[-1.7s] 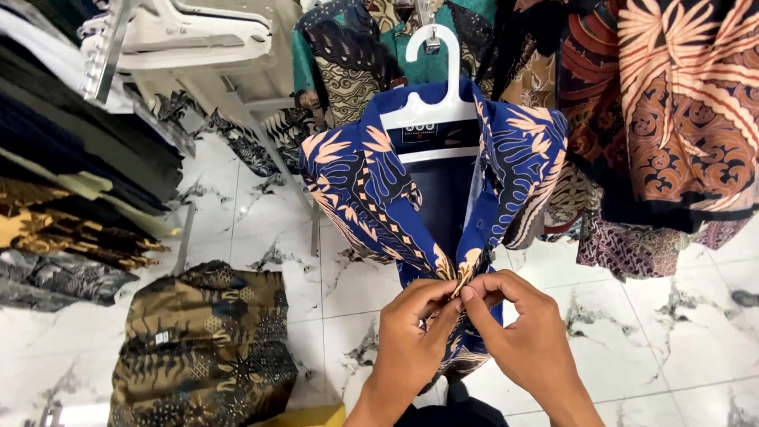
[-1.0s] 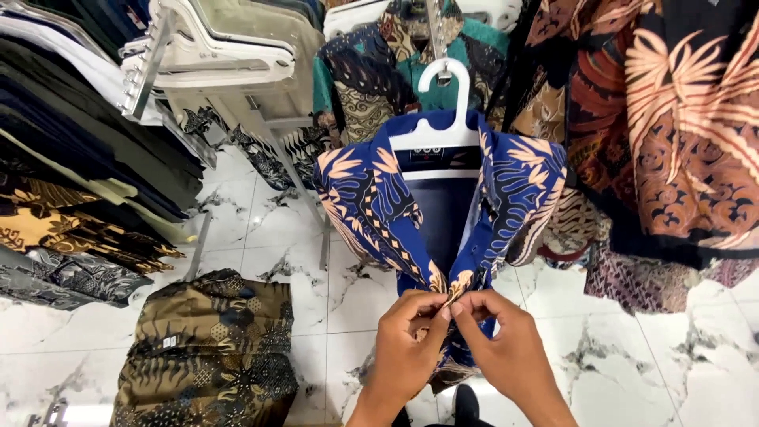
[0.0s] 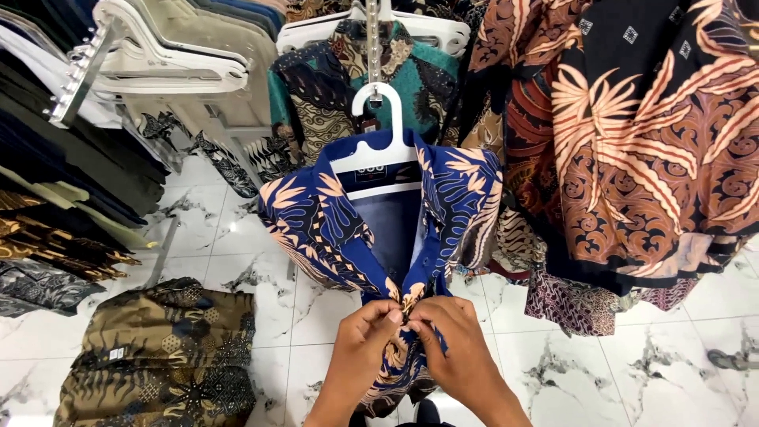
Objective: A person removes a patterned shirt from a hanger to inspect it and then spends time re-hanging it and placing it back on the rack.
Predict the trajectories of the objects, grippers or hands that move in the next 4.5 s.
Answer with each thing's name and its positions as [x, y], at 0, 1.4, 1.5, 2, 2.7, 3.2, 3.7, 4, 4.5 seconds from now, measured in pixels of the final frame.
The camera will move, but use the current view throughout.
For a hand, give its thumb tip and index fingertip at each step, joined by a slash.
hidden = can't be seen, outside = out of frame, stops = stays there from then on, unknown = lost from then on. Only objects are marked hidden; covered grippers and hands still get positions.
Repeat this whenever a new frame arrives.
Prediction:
left hand: [398, 311]/[407, 320] [393, 278]/[388, 289] [389, 259]/[377, 257] [364, 275]/[359, 263] [346, 287]/[342, 279] [355, 274]/[351, 267] [383, 269]/[386, 270] [405, 272]/[406, 263] [410, 271]/[407, 262]
right hand: [415, 323]/[410, 323] [434, 286]/[432, 288] [429, 286]/[429, 286] [423, 285]/[419, 281] [419, 284]/[414, 282] [416, 280]/[412, 286] [417, 274]/[413, 284] [418, 271]/[412, 281] [420, 275]/[415, 271]

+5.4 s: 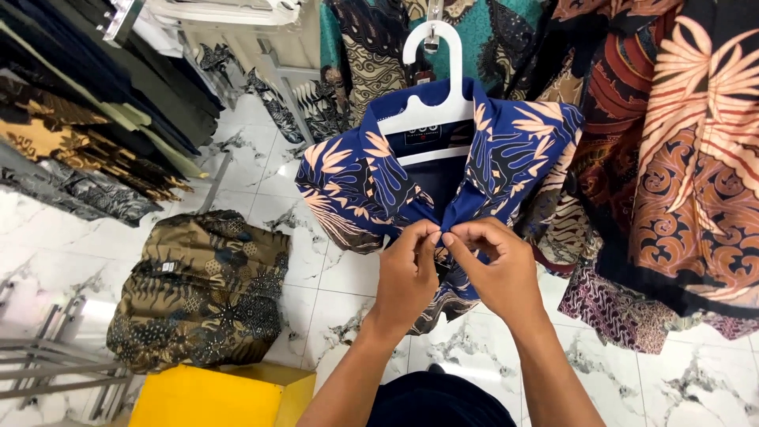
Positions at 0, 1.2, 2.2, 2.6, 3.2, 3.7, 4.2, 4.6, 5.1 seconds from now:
blue patterned shirt on white hanger: [436, 195] [428, 170] [414, 160] [411, 161] [415, 158] [418, 155] [422, 157] stops
left hand: [436, 237]/[440, 231] [425, 206]/[430, 198] [417, 212]/[416, 208] [415, 221]/[420, 221] [408, 176]/[414, 172] [397, 176]/[402, 177] [404, 152]/[403, 151] [421, 156]/[421, 156] [420, 155]/[419, 154]
right hand: [448, 238]/[452, 231] [438, 211]/[441, 209] [419, 186]/[439, 183] [430, 179]/[439, 177] [451, 189]/[446, 195] [444, 189]/[442, 195] [426, 181]/[425, 184] [434, 174]/[432, 172] [430, 169]/[429, 171]

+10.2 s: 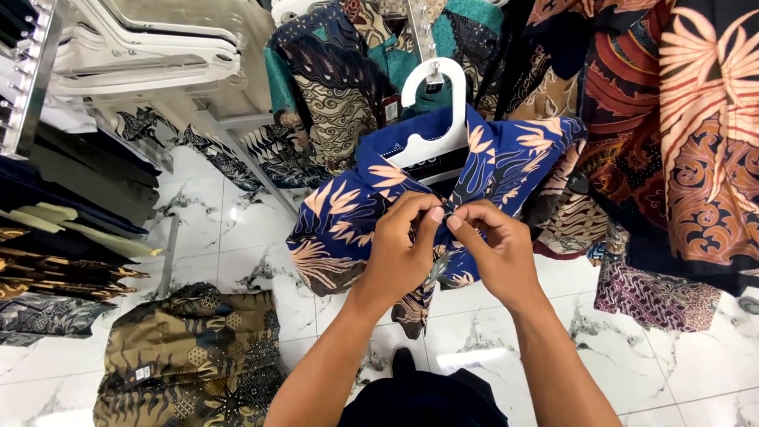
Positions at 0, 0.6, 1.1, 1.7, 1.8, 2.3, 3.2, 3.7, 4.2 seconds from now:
blue patterned shirt on white hanger: [439, 204] [436, 205] [433, 202] [414, 191] [408, 188] [394, 188] [393, 203] [410, 206] [420, 195]
left hand: [435, 206]/[448, 210] [437, 213]/[440, 224] [420, 212]/[432, 216] [326, 155]/[331, 149] [322, 150]/[327, 147] [284, 178]/[276, 166] [259, 176]/[259, 175] [268, 198]/[268, 199] [437, 275]/[438, 271]
right hand: [452, 220]/[450, 221] [450, 223]/[448, 226] [435, 220]/[441, 217] [500, 121]/[507, 97] [496, 115]/[493, 105] [528, 136]/[531, 120] [536, 192]/[536, 175] [557, 182]/[551, 176] [521, 250]/[509, 240]

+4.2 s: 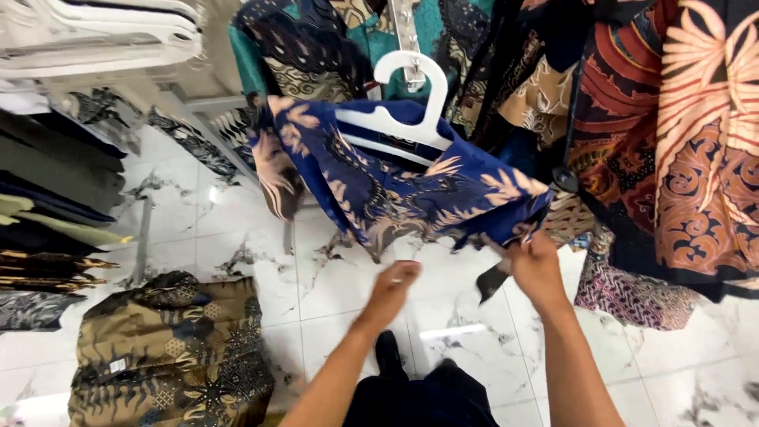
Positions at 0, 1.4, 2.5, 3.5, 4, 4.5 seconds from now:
blue patterned shirt on white hanger: [401, 187] [456, 234] [487, 257] [490, 253] [486, 249] [480, 232]
left hand: [417, 270]/[419, 265] [452, 303]/[448, 309] [513, 360]/[516, 348] [535, 371]/[539, 377] [509, 382]/[519, 352] [523, 358]/[535, 372]
right hand: [504, 247]/[492, 236] [592, 243]/[566, 241] [559, 326]/[543, 322] [593, 343]/[569, 336] [597, 337]/[607, 365] [569, 336]/[566, 355]

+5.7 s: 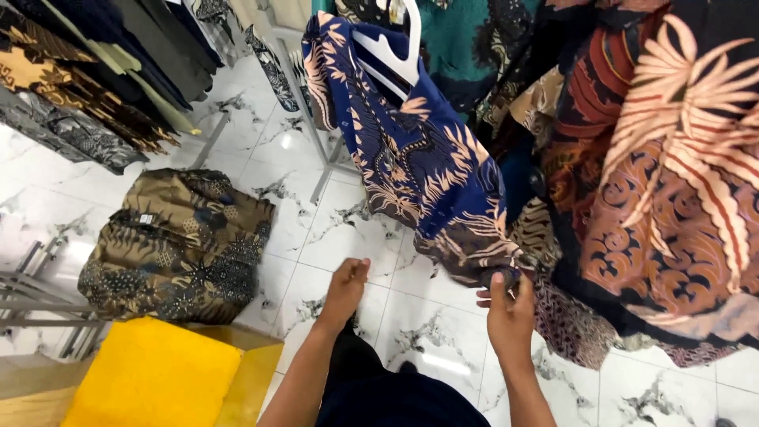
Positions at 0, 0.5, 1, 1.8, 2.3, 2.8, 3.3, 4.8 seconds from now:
blue patterned shirt on white hanger: [417, 160] [404, 125] [413, 135] [398, 150] [349, 153] [331, 175] [324, 164] [326, 137]
left hand: [367, 258]/[363, 277] [301, 78]/[285, 55] [293, 117]/[288, 120] [275, 169]/[277, 179] [255, 146]/[260, 162] [244, 158]/[251, 184] [240, 170]/[237, 196] [233, 176]/[256, 195]
right hand: [499, 275]/[506, 269] [436, 182]/[460, 162] [377, 180]/[385, 181] [315, 218]/[299, 217] [326, 234]/[320, 226] [302, 245]/[293, 238] [280, 229]/[273, 238] [272, 211]/[260, 219]

